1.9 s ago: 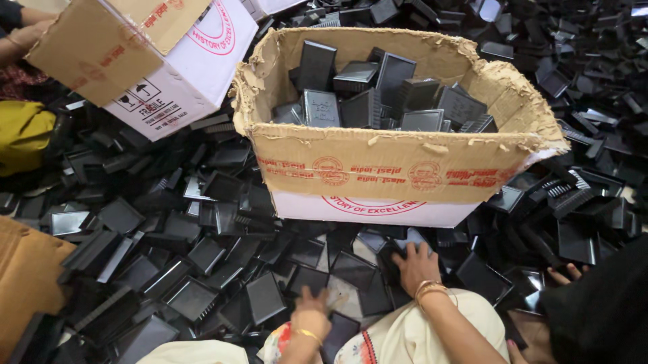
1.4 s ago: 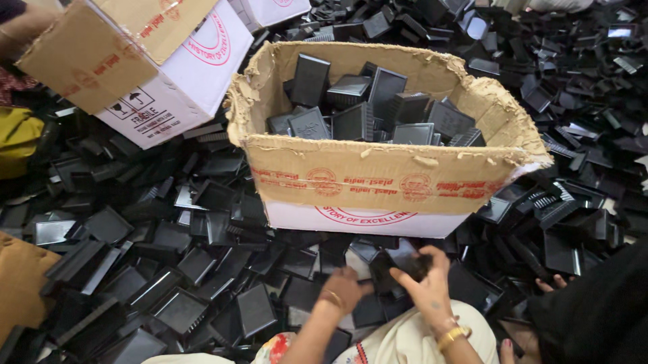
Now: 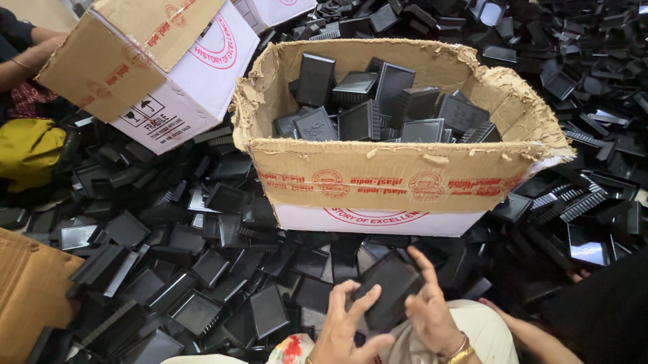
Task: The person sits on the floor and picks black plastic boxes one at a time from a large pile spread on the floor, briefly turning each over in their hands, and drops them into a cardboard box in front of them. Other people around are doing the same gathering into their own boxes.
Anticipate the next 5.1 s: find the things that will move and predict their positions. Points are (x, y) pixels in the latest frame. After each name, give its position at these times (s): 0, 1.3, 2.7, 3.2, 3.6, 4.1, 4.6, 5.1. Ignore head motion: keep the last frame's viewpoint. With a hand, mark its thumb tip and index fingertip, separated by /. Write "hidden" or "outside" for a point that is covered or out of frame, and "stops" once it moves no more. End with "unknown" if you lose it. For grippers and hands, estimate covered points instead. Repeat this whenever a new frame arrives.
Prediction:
black plastic box: (386, 289) (291, 109) (279, 128) stops
black plastic box: hidden (377, 301) (377, 292) (375, 282) (265, 61) (284, 111) stops
black plastic box: hidden hidden hidden hidden (377, 307) (374, 309) (365, 308) (356, 307)
left hand: (388, 341)/(376, 289) (350, 260)/(343, 248) (382, 332)/(372, 279) (362, 291)/(360, 261) (214, 129)/(205, 117) (307, 289)/(297, 263) (268, 285)/(250, 266) (358, 335)/(347, 295)
right hand: (407, 296)/(410, 251) (383, 294)/(372, 275) (398, 288)/(398, 250) (386, 296)/(393, 278) (389, 299)/(389, 266) (373, 308)/(365, 285) (366, 335)/(356, 289) (362, 333)/(353, 274)

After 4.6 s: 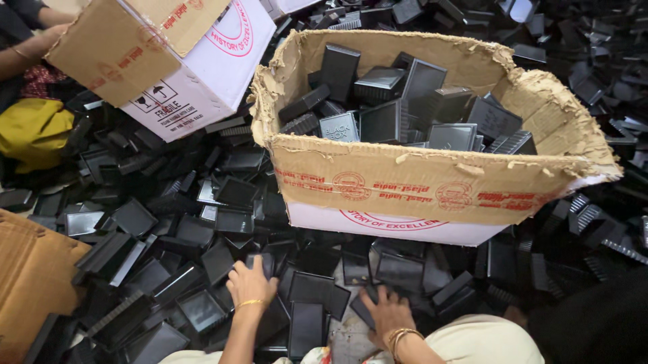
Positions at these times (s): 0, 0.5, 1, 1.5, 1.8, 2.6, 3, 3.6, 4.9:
black plastic box: (369, 306) (361, 307) (375, 299) (380, 296) (337, 109) (428, 106) stops
black plastic box: hidden hidden hidden hidden (357, 308) (358, 306) (355, 313) (334, 327) (345, 309)
left hand: (274, 280)/(257, 259) (366, 338)/(356, 297) (364, 324)/(355, 290) (367, 309)/(347, 283) (288, 176)/(275, 134) (247, 262)/(210, 262) (245, 251)/(206, 268) (329, 359)/(321, 314) (327, 330)/(328, 303)
right hand: (371, 335)/(362, 289) (370, 337)/(363, 275) (383, 303)/(382, 271) (387, 300)/(393, 277) (344, 327)/(353, 282) (374, 297)/(370, 276) (380, 309)/(373, 286) (366, 328)/(351, 286) (365, 307)/(357, 278)

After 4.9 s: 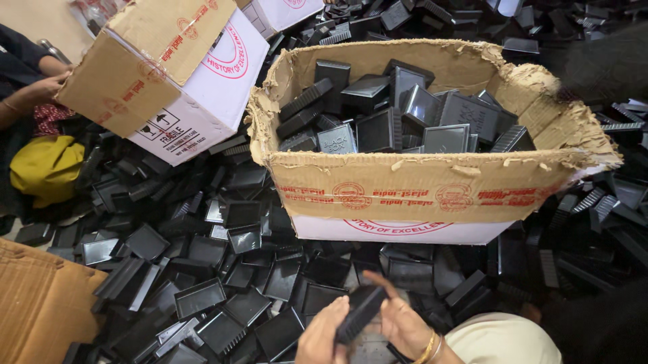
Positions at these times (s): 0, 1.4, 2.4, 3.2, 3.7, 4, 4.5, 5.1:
black plastic box: (359, 313) (332, 99) stops
black plastic box: hidden (370, 310) (364, 313) (333, 106) (340, 144) stops
black plastic box: hidden hidden hidden hidden (416, 276) (379, 296) (374, 309) (374, 311)
left hand: (343, 335)/(342, 309) (293, 315)/(282, 291) (367, 359)/(356, 312) (310, 202)/(306, 189) (303, 329)/(309, 285) (366, 316)/(342, 291) (375, 350)/(364, 294) (377, 347)/(366, 297)
right hand: (379, 309)/(369, 281) (366, 335)/(367, 278) (377, 332)/(372, 274) (424, 274)/(426, 257) (407, 300)/(419, 254) (388, 319)/(382, 267) (390, 333)/(382, 263) (396, 337)/(385, 269)

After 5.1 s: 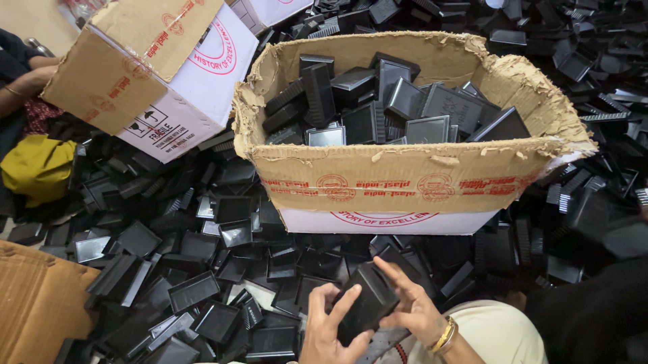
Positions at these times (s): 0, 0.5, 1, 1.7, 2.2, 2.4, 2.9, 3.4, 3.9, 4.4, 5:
black plastic box: (366, 302) (377, 279) (349, 161) (320, 129) (320, 129) (320, 129) (320, 129) (320, 129) hidden hidden hidden
black plastic box: hidden hidden hidden (387, 263) (351, 297) (357, 302) (359, 291) (357, 285) (371, 271) (384, 270) (366, 298)
left hand: (368, 337)/(357, 288) (364, 312)/(353, 281) (316, 196)/(312, 164) (380, 350)/(364, 306) (333, 321)/(338, 263) (365, 333)/(350, 257) (343, 326)/(356, 278) (355, 311)/(333, 286) (333, 298)/(327, 296) (362, 321)/(338, 282) (379, 328)/(372, 293)
right hand: (387, 327)/(376, 261) (403, 282)/(386, 252) (361, 303)/(375, 275) (387, 283)/(397, 247) (363, 317)/(364, 256) (369, 331)/(363, 267) (375, 309)/(377, 254) (381, 300)/(380, 255) (393, 274)/(401, 241) (398, 274)/(403, 238) (392, 308)/(374, 256)

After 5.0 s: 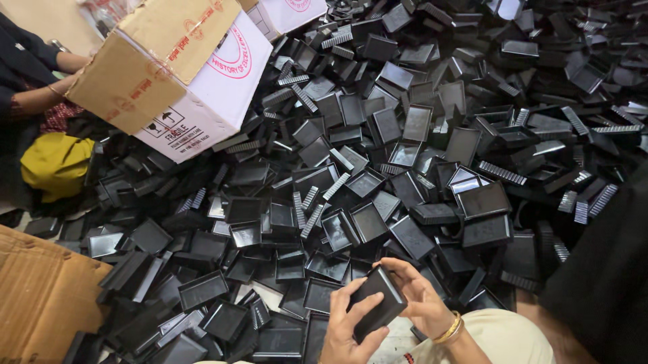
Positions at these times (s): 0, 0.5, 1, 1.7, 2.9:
black plastic box half: hidden hidden hidden (304, 286) (262, 257)
black plastic box half: hidden hidden hidden (382, 287) (387, 263)
left hand: (386, 333)/(379, 298) (388, 340)/(370, 294) (362, 325)/(349, 307) (332, 328)/(343, 295) (286, 258)/(240, 247)
right hand: (399, 313)/(382, 260) (400, 295)/(390, 255) (387, 313)/(380, 292) (376, 313)/(388, 301) (386, 284)/(400, 253)

